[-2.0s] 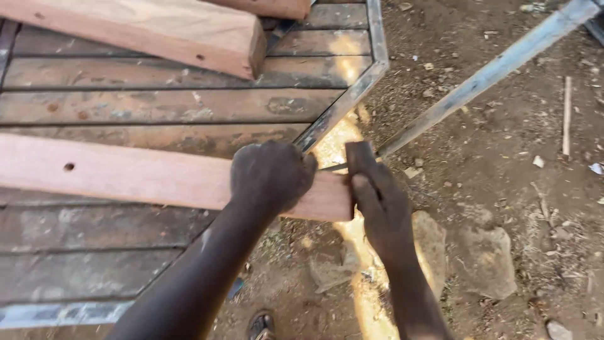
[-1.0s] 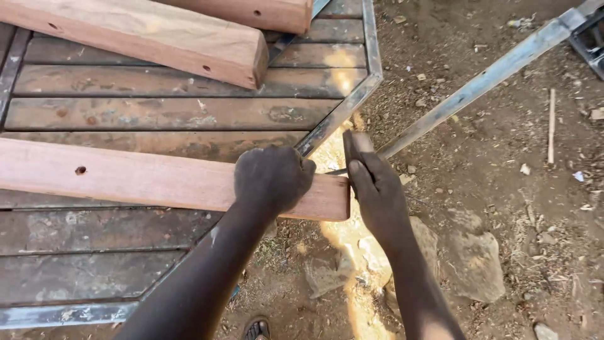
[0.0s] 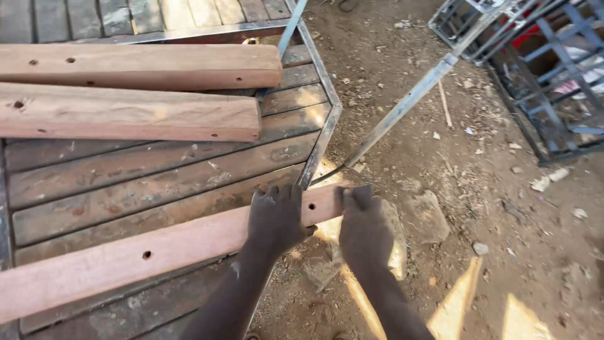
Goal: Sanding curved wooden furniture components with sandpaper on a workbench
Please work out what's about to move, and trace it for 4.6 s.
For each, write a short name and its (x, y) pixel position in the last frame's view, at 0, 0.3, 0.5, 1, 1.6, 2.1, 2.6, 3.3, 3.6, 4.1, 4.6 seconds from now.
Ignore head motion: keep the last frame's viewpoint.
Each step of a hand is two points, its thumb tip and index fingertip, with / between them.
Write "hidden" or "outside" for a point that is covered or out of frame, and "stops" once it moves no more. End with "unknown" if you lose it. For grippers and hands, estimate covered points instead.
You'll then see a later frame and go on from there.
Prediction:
smooth curved pinkish wooden piece: (156, 253) (160, 253) (153, 252) (118, 254) (155, 257) (159, 257) (163, 257) (162, 258) (164, 258) (158, 256) (158, 256)
dark folded sandpaper: (360, 195) (360, 188) (344, 195) (384, 200) (354, 199) (332, 213) (341, 203) (344, 208) (346, 209) (366, 226) (379, 198)
left hand: (317, 231)/(296, 194) (314, 231)/(294, 192) (312, 223)/(293, 193) (307, 220)/(288, 171) (301, 248)/(282, 208) (301, 248)/(281, 212) (300, 249)/(280, 214) (299, 248)/(279, 213) (301, 250)/(282, 214) (308, 243)/(279, 212) (298, 190)/(275, 202)
right hand: (349, 217)/(347, 197) (354, 214)/(348, 191) (332, 221)/(334, 199) (336, 198)/(338, 174) (340, 220)/(345, 202) (325, 224)/(328, 202) (342, 220)/(334, 206) (339, 229)/(334, 210) (337, 235)/(338, 214) (374, 214)/(369, 203) (364, 197)/(369, 180)

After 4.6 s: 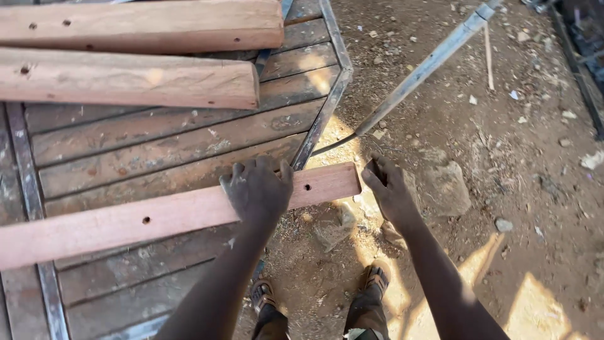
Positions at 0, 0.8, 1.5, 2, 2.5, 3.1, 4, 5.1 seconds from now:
smooth curved pinkish wooden piece: (151, 219) (181, 210) (179, 214) (181, 211) (179, 212) (180, 209) (164, 216) (168, 215)
dark folded sandpaper: (376, 173) (358, 145) (352, 149) (339, 147) (342, 149) (352, 154) (328, 152) (386, 162)
left hand: (288, 162)/(267, 172) (272, 155)/(266, 169) (270, 161)/(265, 169) (272, 161)/(266, 169) (269, 164)/(266, 166) (269, 163)/(264, 167) (267, 163)/(265, 167) (260, 160)/(258, 167)
right hand: (358, 172)/(369, 153) (347, 158)/(340, 138) (340, 164)/(341, 149) (328, 160)/(329, 145) (328, 162)/(330, 145) (333, 158)/(337, 146) (315, 164)/(316, 148) (372, 163)/(371, 154)

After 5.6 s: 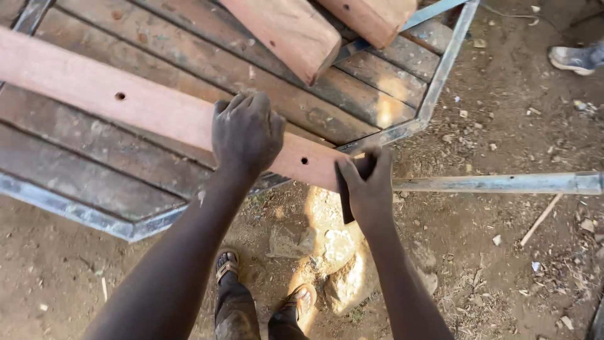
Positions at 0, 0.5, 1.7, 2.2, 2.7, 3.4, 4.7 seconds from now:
smooth curved pinkish wooden piece: (142, 104) (135, 96) outside outside outside outside outside
dark folded sandpaper: (351, 184) (356, 180) (330, 138) (356, 102) (404, 184) (139, 175) outside
left hand: (272, 112)/(265, 118) (275, 113)/(267, 116) (266, 76)/(257, 83) (208, 131)/(182, 26) (199, 135)/(164, 43) outside outside
right hand: (341, 159)/(362, 150) (359, 147)/(379, 156) (299, 133)/(350, 114) (395, 25)/(439, 13) (423, 118)/(425, 97) (158, 140)/(138, 137) outside

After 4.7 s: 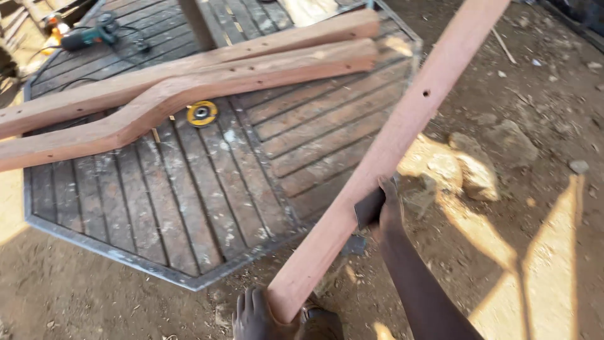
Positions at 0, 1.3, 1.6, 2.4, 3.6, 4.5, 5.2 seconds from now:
smooth curved pinkish wooden piece: (373, 175) outside outside outside outside outside outside
dark folded sandpaper: (370, 208) outside outside hidden outside outside outside
left hand: (297, 311)/(264, 292) outside outside outside outside outside outside
right hand: (379, 179)/(377, 182) outside outside unknown

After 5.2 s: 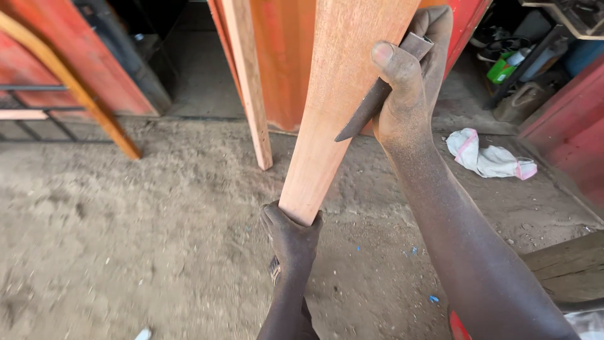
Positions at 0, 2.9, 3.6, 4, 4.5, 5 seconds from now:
dark folded sandpaper: (373, 99) (306, 164) (320, 213) (363, 333) outside outside
right hand: (381, 49)/(406, 32) (304, 159)/(316, 161) (328, 197)/(339, 209) (387, 323)/outside outside outside

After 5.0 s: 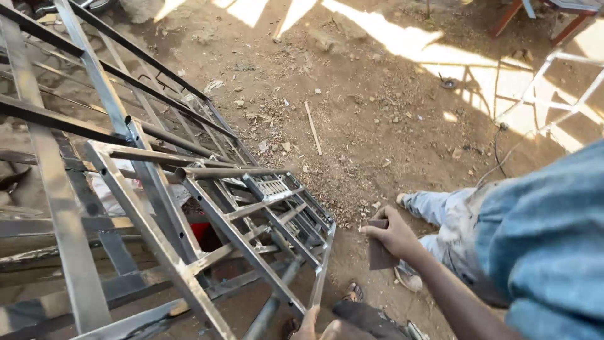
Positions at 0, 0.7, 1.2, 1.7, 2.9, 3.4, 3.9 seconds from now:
dark folded sandpaper: (380, 247) (417, 156) (365, 38) outside outside outside outside
right hand: (362, 231)/(376, 225) (407, 138)/(417, 140) (362, 43)/(365, 38) outside outside outside outside

